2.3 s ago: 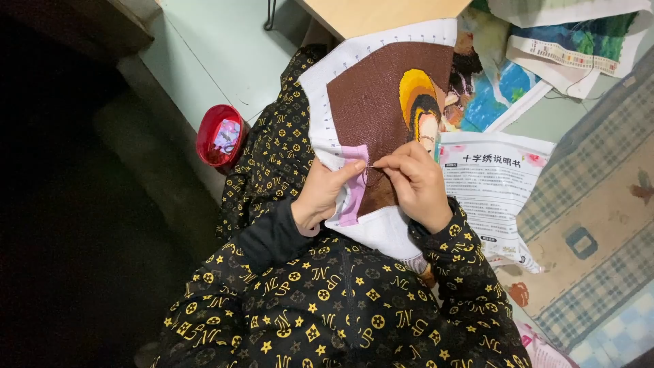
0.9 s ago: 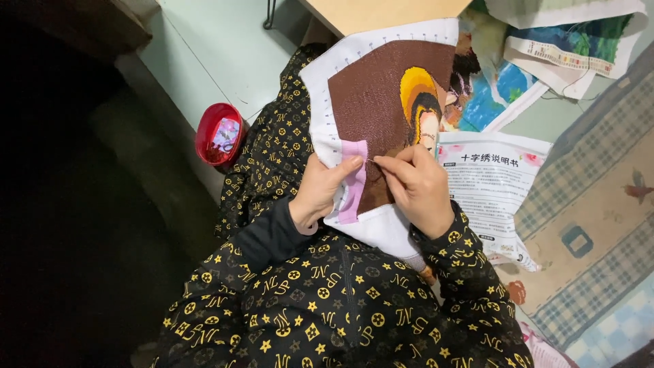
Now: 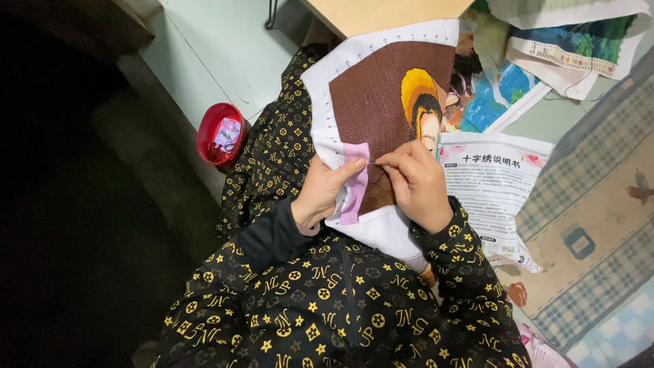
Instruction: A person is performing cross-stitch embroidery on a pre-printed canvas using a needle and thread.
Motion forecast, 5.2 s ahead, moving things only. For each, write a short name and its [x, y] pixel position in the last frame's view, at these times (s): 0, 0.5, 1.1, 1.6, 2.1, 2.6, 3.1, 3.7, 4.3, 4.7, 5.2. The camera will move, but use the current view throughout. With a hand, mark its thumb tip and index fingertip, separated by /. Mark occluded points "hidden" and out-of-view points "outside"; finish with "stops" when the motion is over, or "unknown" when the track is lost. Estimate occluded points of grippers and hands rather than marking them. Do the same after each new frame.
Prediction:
embroidery needle with brown thread: [373, 164] [372, 164] [365, 162] [384, 184] [370, 161] [371, 160] [372, 160] [372, 163] stops
right hand: [386, 160]/[377, 160] [389, 163]/[377, 162] [372, 163]/[363, 161] [392, 187]/[387, 187] [387, 166]/[374, 160] [386, 164]/[378, 160] [388, 165]/[378, 160] [386, 165]/[376, 160] [389, 161]/[378, 161] [388, 161]/[378, 162] [383, 162]/[380, 162]

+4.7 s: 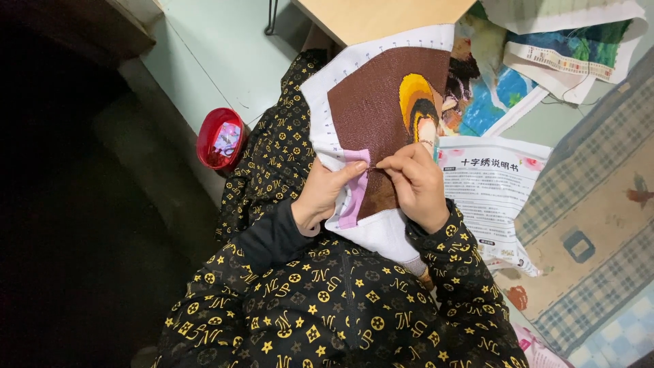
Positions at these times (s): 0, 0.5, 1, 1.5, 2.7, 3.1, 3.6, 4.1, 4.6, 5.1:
embroidery needle with brown thread: [373, 168] [375, 168] [364, 169] [395, 208] [371, 164] [372, 163] [372, 165] [371, 165] [361, 166] [374, 180]
right hand: [388, 163]/[378, 165] [383, 165]/[380, 165] [369, 167]/[363, 167] [412, 213]/[406, 217] [387, 171]/[373, 165] [386, 160]/[377, 160] [388, 162]/[378, 162] [386, 164]/[378, 164] [369, 160]/[360, 162] [383, 185]/[379, 184]

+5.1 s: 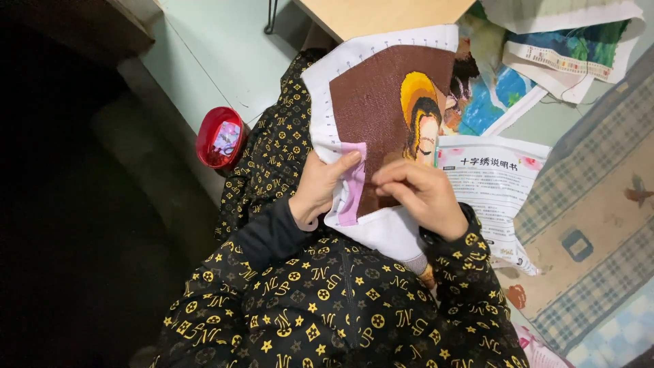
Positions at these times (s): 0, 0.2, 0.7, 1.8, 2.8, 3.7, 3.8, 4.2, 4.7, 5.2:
embroidery needle with brown thread: [373, 180] [372, 162] [369, 161] [370, 162] [374, 164] [371, 160] stops
right hand: [382, 185]/[379, 184] [387, 167]/[378, 160] [385, 165]/[373, 160] [385, 162]/[376, 160] [387, 160]/[380, 158] [385, 157]/[374, 157] [384, 157]/[374, 157] [387, 157]/[376, 158] [386, 161]/[379, 159] [363, 158]/[361, 152]

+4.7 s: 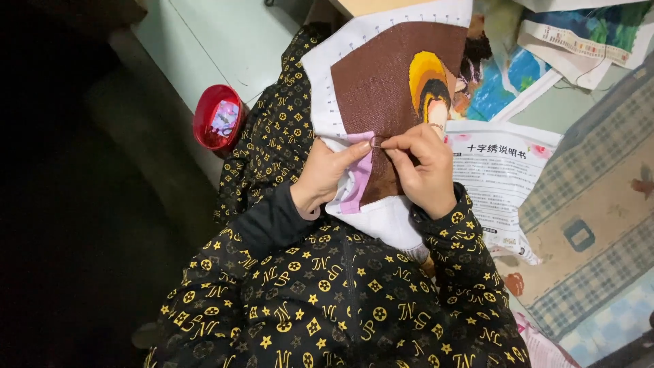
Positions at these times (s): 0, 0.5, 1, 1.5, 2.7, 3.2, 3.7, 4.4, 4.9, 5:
embroidery needle with brown thread: [377, 146] [375, 146] [373, 146] [380, 170] [379, 143] [378, 144] [380, 142] [403, 149] [377, 142] [376, 141]
left hand: [370, 152]/[363, 128] [374, 152]/[366, 129] [373, 147]/[363, 123] [364, 136]/[358, 122] [376, 143]/[367, 120] [373, 145]/[366, 120] [373, 148]/[365, 123] [373, 142]/[364, 120] stops
right hand: [391, 147]/[384, 145] [368, 144]/[366, 138] [389, 142]/[381, 143] [389, 171]/[384, 170] [392, 144]/[382, 140] [394, 142]/[384, 143] [388, 143]/[384, 139] [427, 141]/[422, 140] [392, 146]/[383, 140] [391, 147]/[382, 139]

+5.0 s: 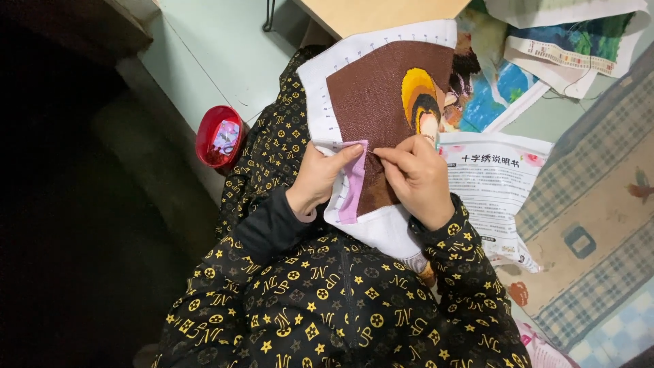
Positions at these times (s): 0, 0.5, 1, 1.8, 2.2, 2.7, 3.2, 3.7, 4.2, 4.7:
embroidery needle with brown thread: [370, 151] [371, 153] [370, 152] [379, 172] [383, 182] [370, 152] [371, 152] [370, 152] [371, 152] [373, 157]
right hand: [385, 156]/[375, 149] [385, 158]/[374, 154] [387, 150]/[377, 150] [367, 149]/[360, 150] [390, 180]/[385, 185] [385, 157]/[374, 151] [384, 158]/[375, 153] [385, 148]/[377, 149] [388, 149]/[377, 150] [372, 154]/[368, 144]

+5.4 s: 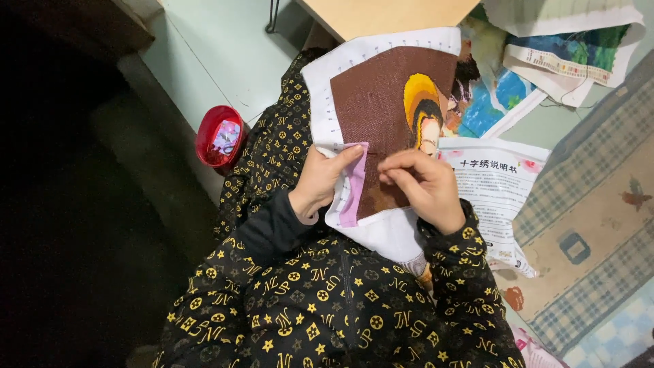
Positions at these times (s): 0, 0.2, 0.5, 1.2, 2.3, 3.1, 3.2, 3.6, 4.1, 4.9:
embroidery needle with brown thread: [377, 168] [372, 154] [370, 154] [372, 153] [373, 153] [389, 155] [392, 155] [401, 156] [374, 154] [372, 153]
right hand: [389, 169]/[385, 169] [387, 159]/[379, 153] [389, 157]/[375, 153] [389, 159]/[376, 152] [388, 151]/[378, 151] [370, 149]/[365, 148] [366, 148]/[362, 152] [413, 158]/[411, 160] [390, 156]/[380, 152] [388, 156]/[377, 152]

